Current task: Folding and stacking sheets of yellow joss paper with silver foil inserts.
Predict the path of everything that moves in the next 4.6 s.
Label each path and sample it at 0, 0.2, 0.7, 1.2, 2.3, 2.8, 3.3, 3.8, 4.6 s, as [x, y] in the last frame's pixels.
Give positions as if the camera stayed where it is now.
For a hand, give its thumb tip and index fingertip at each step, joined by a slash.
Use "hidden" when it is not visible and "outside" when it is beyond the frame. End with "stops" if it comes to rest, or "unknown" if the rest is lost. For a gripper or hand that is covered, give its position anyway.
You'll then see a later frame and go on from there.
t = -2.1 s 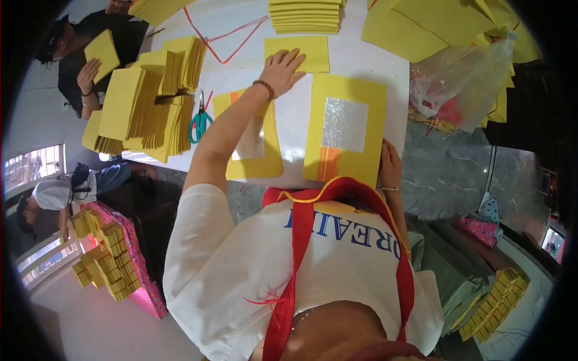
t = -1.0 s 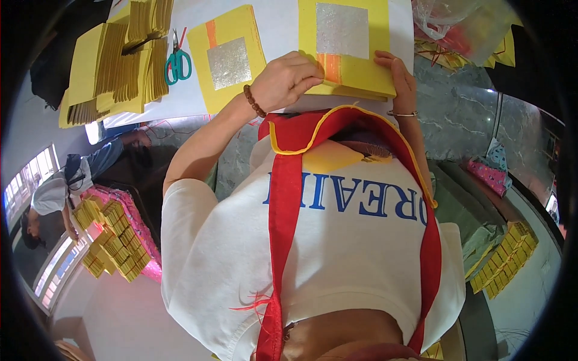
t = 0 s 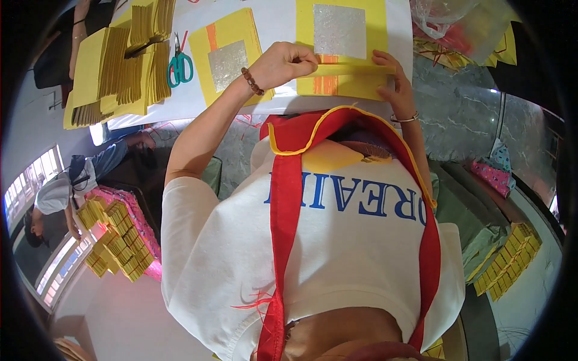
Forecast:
yellow joss paper sheets with silver foil: [342, 36] [343, 34] [344, 61] [347, 47] [339, 44] [340, 44] [341, 42] outside outside
left hand: [312, 68]/[311, 71] [316, 71]/[314, 70] [295, 72]/[322, 62] [312, 52]/[303, 58] [357, 62]/[360, 33] [357, 73]/[361, 42] [344, 79]/[353, 50] outside outside
right hand: [381, 75]/[374, 60] [372, 80]/[373, 61] [379, 82]/[382, 63] [375, 64]/[380, 45] [370, 55]/[373, 43] [355, 93]/[366, 62] [361, 90]/[366, 64] [409, 69]/[396, 55] [382, 72]/[384, 58]

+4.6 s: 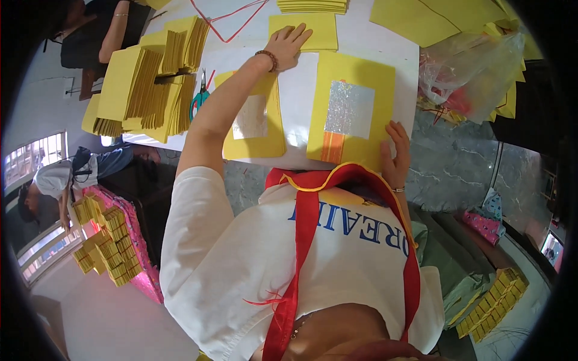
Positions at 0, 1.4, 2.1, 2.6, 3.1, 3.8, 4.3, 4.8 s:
yellow joss paper sheets with silver foil: [304, 32] hidden hidden [302, 63] stops
yellow joss paper sheets with silver foil: [351, 109] [353, 111] [352, 108] [351, 121] [353, 121] [350, 113] stops
left hand: [296, 52]/[309, 31] [325, 137]/[325, 133] [324, 133]/[323, 133] [307, 128]/[328, 118] [320, 128]/[315, 127] [324, 113]/[321, 115] [320, 113]/[315, 109] [327, 100]/[316, 79]
right hand: [382, 143]/[386, 129] [380, 147]/[372, 142] [369, 148]/[371, 133] [374, 149]/[380, 130] [370, 147]/[375, 133] [372, 127]/[380, 110] [371, 124]/[381, 108] [372, 123]/[382, 106]

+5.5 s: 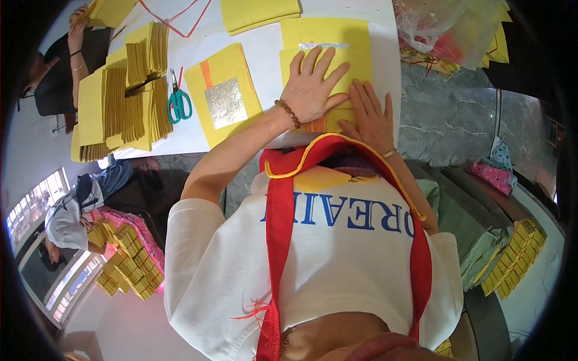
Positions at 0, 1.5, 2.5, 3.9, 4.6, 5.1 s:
yellow joss paper sheets with silver foil: [327, 79] outside outside [244, 33] stops
left hand: [344, 96]/[346, 65] [262, 24]/[275, 1] [270, 24]/[285, 4] [270, 80]/[276, 67] [292, 85]/[289, 69] [307, 131]/[311, 105]
right hand: [340, 119]/[350, 88] [372, 91]/[371, 81] [378, 88]/[377, 80] [388, 68]/[381, 54] [380, 62]/[368, 50] [365, 108]/[360, 95]

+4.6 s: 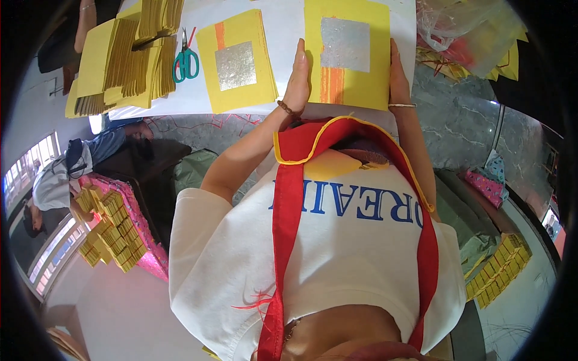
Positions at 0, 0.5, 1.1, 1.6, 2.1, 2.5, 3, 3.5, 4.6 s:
yellow joss paper sheets with silver foil: [348, 52] [348, 52] [347, 52] [347, 49] [347, 47] [348, 45] [348, 74] [350, 65] [347, 61]
left hand: [309, 56]/[305, 42] [317, 104]/[325, 78] [318, 91]/[318, 85] [316, 80]/[316, 81] [316, 76]/[315, 79] [318, 84]/[321, 71] [300, 83]/[326, 74] [314, 68]/[305, 74] [317, 51]/[309, 37]
right hand: [398, 50]/[386, 38] [377, 91]/[373, 78] [387, 80]/[374, 76] [398, 78]/[374, 76] [399, 80]/[376, 74] [375, 87]/[374, 75] [376, 98]/[379, 79] [371, 86]/[372, 74] [370, 71]/[374, 56]

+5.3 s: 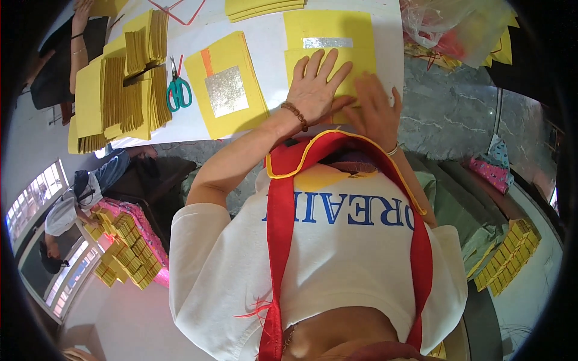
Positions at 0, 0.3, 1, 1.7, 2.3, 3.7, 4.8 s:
yellow joss paper sheets with silver foil: [331, 78] [332, 79] [303, 8] outside outside hidden [250, 17]
left hand: [349, 99]/[349, 66] [342, 107]/[348, 76] [275, 30]/[301, 3] [263, 12]/outside [266, 16]/outside [310, 103]/[309, 100] [288, 91]/[315, 78]
right hand: [350, 105]/[361, 79] [342, 115]/[354, 85] [390, 93]/[384, 75] [366, 101]/[370, 82] [355, 109]/[357, 88] [377, 90]/[356, 88] [364, 105]/[362, 86]

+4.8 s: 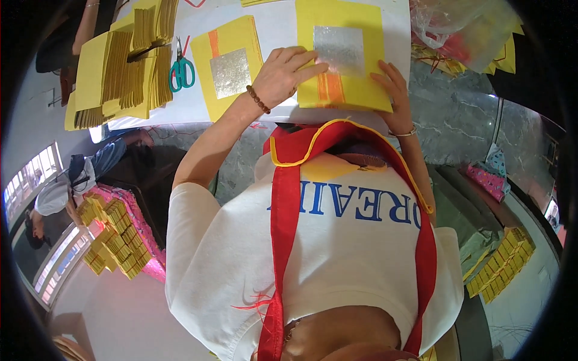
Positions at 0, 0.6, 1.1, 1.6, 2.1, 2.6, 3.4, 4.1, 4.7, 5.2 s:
yellow joss paper sheets with silver foil: [342, 61] [346, 64] [339, 61] [340, 60] [337, 62] [341, 60] outside outside outside hidden
left hand: [297, 75]/[326, 64] [312, 64]/[310, 63] [310, 57]/[310, 61] [351, 84]/[357, 61] [351, 88]/[359, 63] [349, 89]/[357, 65] outside outside outside [319, 105]/[327, 83]
right hand: [372, 96]/[371, 77] [366, 80]/[373, 62] [364, 68]/[372, 49] [363, 68]/[371, 51] [364, 77]/[378, 56] [349, 103]/[360, 73] [370, 97]/[383, 71] [368, 97]/[377, 75] [363, 84]/[362, 69] [365, 78]/[364, 66]

